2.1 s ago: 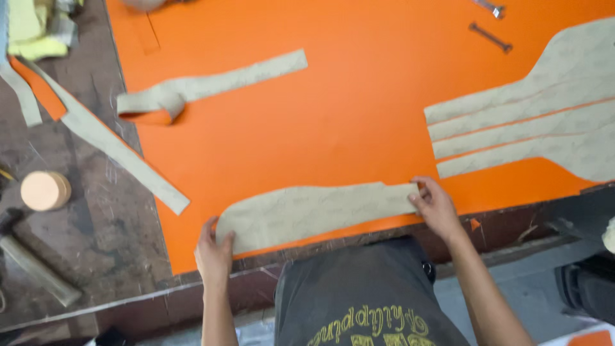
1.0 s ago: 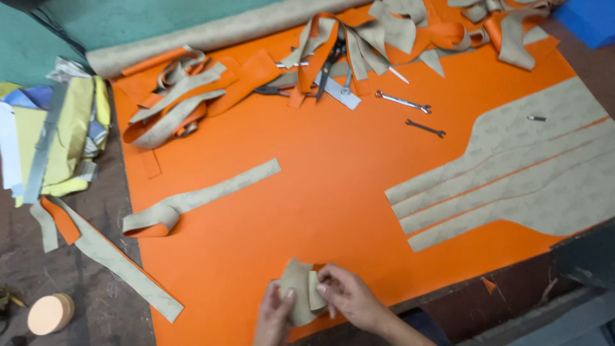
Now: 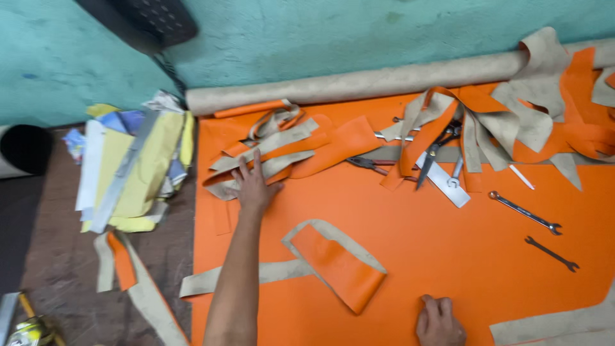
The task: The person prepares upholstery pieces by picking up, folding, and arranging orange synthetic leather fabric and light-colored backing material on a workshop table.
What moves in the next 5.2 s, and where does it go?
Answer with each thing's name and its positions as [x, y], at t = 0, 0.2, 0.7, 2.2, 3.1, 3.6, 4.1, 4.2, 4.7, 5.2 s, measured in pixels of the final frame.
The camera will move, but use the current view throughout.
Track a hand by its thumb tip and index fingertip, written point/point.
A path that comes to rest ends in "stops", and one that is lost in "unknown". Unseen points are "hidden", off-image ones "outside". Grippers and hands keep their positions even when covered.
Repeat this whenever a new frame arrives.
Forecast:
tangle of orange and beige strips: [258, 163] [257, 149] [264, 158] [229, 222] stops
folded bunch of orange leather pieces: [264, 120] [264, 120] [264, 120] [264, 120] [264, 120] [272, 144] [269, 132] [288, 119] [389, 283] [368, 290]
orange leather panel with beige backing: [333, 146] [333, 146] [333, 146] [434, 246] outside hidden hidden hidden outside outside
orange leather panel with beige backing: hidden hidden hidden hidden hidden hidden hidden hidden [454, 258] [440, 263]
left hand: [282, 186]/[258, 150] [266, 148]/[262, 132] [283, 173]/[287, 147] [394, 293]/[422, 264] outside [265, 170]/[260, 129] [253, 125]/[263, 109] [264, 121]/[275, 103] [382, 328]/[405, 300] outside
right hand: [428, 311]/[428, 298] [424, 309]/[424, 296] [422, 308]/[422, 298] [422, 308]/[424, 296] outside/[421, 344] [425, 310]/[426, 298] [418, 316]/[421, 302] [422, 318]/[425, 305] [451, 340]/[453, 331] [432, 295]/[445, 280]

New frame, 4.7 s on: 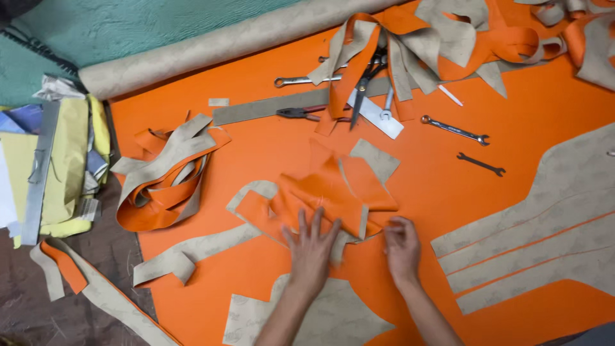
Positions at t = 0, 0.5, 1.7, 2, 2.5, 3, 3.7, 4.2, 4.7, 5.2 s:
folded bunch of orange leather pieces: [332, 197] [312, 213] stops
orange leather panel with beige backing: [312, 315] [319, 326] [277, 335] outside outside outside outside outside outside outside
orange leather panel with beige backing: [375, 161] [376, 171] [404, 334] outside outside outside outside outside outside outside
left hand: [321, 237]/[336, 208] [301, 320]/[292, 295] outside outside outside outside/[289, 342] outside outside outside outside
right hand: [388, 229]/[390, 222] [370, 198]/[381, 182] [467, 263]/[465, 252] [450, 282]/[451, 266] [445, 330]/[440, 299] [485, 330]/[473, 304] outside [252, 343]/[261, 333] outside/[268, 339] outside/[407, 329]

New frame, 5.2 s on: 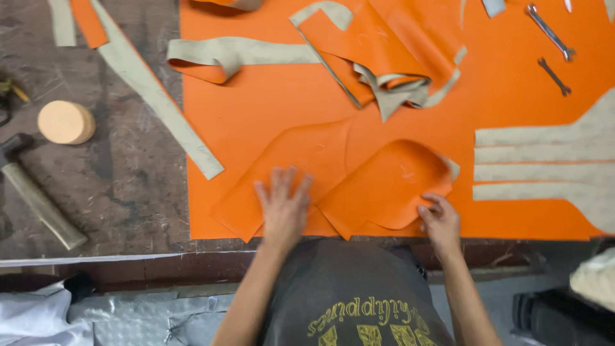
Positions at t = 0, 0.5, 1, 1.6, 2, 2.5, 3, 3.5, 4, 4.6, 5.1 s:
orange leather panel with beige backing: [288, 173] [295, 164] [273, 162] stops
orange leather panel with beige backing: [389, 187] [408, 182] [388, 184] [388, 184] [394, 186] [378, 194] [370, 191] [363, 194] [372, 199] [392, 228] [464, 252]
orange leather panel with beige backing: [432, 43] [432, 43] [432, 43] [432, 43] [432, 43] [432, 43] [432, 43] [432, 43] [432, 43] [432, 43] [446, 54]
left hand: [305, 203]/[308, 179] [258, 170]/[246, 150] [263, 207]/[256, 189] [304, 216]/[297, 198] [321, 216]/[316, 202] [295, 168]/[289, 148] [218, 232]/[209, 219] [268, 211]/[256, 198] [310, 193]/[301, 174] [291, 200]/[280, 180] [284, 183]/[276, 157]
right hand: [419, 207]/[423, 195] [443, 201]/[449, 189] [429, 186]/[431, 175] [438, 183]/[442, 172] [432, 190]/[440, 182] [413, 232]/[412, 223] [431, 199]/[430, 192] [397, 195]/[413, 163] [419, 190]/[435, 175] [433, 183]/[437, 177] [455, 94]/[462, 92]

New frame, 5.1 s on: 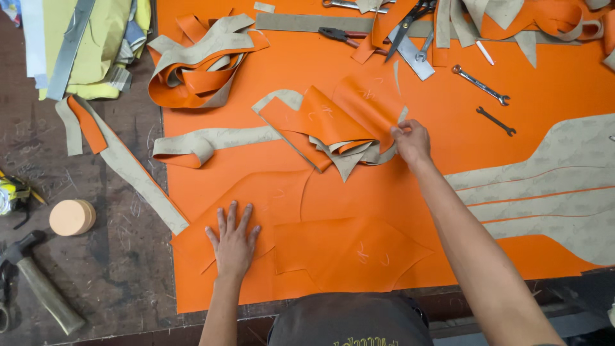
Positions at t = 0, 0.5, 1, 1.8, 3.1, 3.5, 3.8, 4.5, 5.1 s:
orange leather panel with beige backing: [373, 101] [370, 99] [414, 62] [441, 251] [318, 218] [335, 200] [355, 241] [360, 244] [362, 244]
orange leather panel with beige backing: hidden hidden [385, 100] [399, 108] stops
left hand: [257, 230]/[248, 207] [268, 226]/[259, 208] [286, 219]/[279, 197] [367, 278]/[380, 266] [267, 215]/[248, 193] [271, 215]/[255, 182] [275, 234]/[281, 227] [277, 227]/[281, 222] [292, 252]/[276, 227]
right hand: [393, 130]/[400, 127] [384, 123]/[392, 127] [454, 51]/[456, 53] [513, 234]/[523, 204] [370, 231]/[382, 210] [401, 211]/[405, 206] [421, 244]/[413, 239] [413, 263]/[407, 253] [416, 244]/[424, 234]

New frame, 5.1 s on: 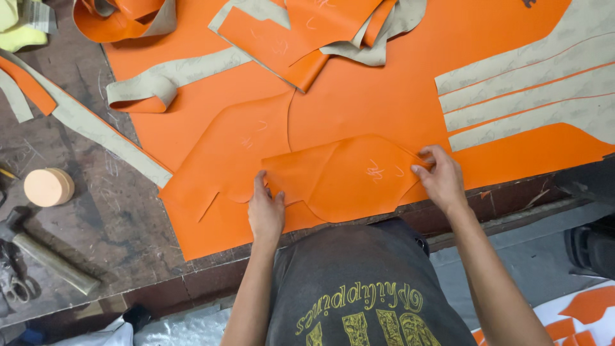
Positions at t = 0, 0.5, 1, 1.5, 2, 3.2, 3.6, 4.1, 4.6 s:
orange leather panel with beige backing: [346, 177] [346, 176] [343, 176] [347, 182] [253, 206] stops
orange leather panel with beige backing: hidden hidden hidden hidden [337, 27] [337, 111] [177, 174] stops
left hand: [282, 193]/[261, 170] [279, 195]/[260, 175] [276, 198]/[259, 179] [270, 204]/[255, 188] [260, 212]/[255, 195] [336, 169]/[334, 128] [175, 187]/[156, 176] [172, 195]/[151, 189] [175, 202]/[149, 189]
right hand: [416, 166]/[425, 154] [424, 161]/[429, 152] [429, 155]/[432, 155] [449, 142]/[449, 146] [364, 83]/[368, 52] outside [286, 137]/[290, 132] [279, 138]/[289, 136] [274, 120]/[281, 93]

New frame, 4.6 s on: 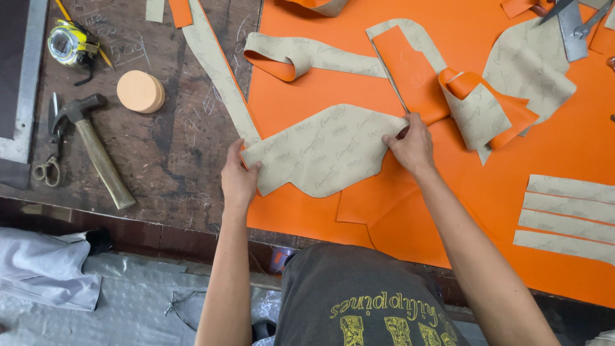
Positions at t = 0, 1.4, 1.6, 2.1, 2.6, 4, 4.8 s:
orange leather panel with beige backing: [325, 150] [379, 132] stops
orange leather panel with beige backing: [477, 117] [500, 118] [492, 121] [446, 176] [405, 179] [428, 223] [428, 227]
left hand: [259, 165]/[243, 141] [297, 89]/[292, 61] [301, 105]/[296, 82] [387, 178]/[375, 158] [346, 183]/[340, 162] [353, 220]/[359, 204] [354, 221]/[353, 213]
right hand: [386, 139]/[403, 118] [472, 149]/[489, 140] [488, 139]/[500, 140] [391, 232]/[378, 211] [456, 165]/[472, 144] [483, 261]/[483, 250] [456, 258]/[473, 245]

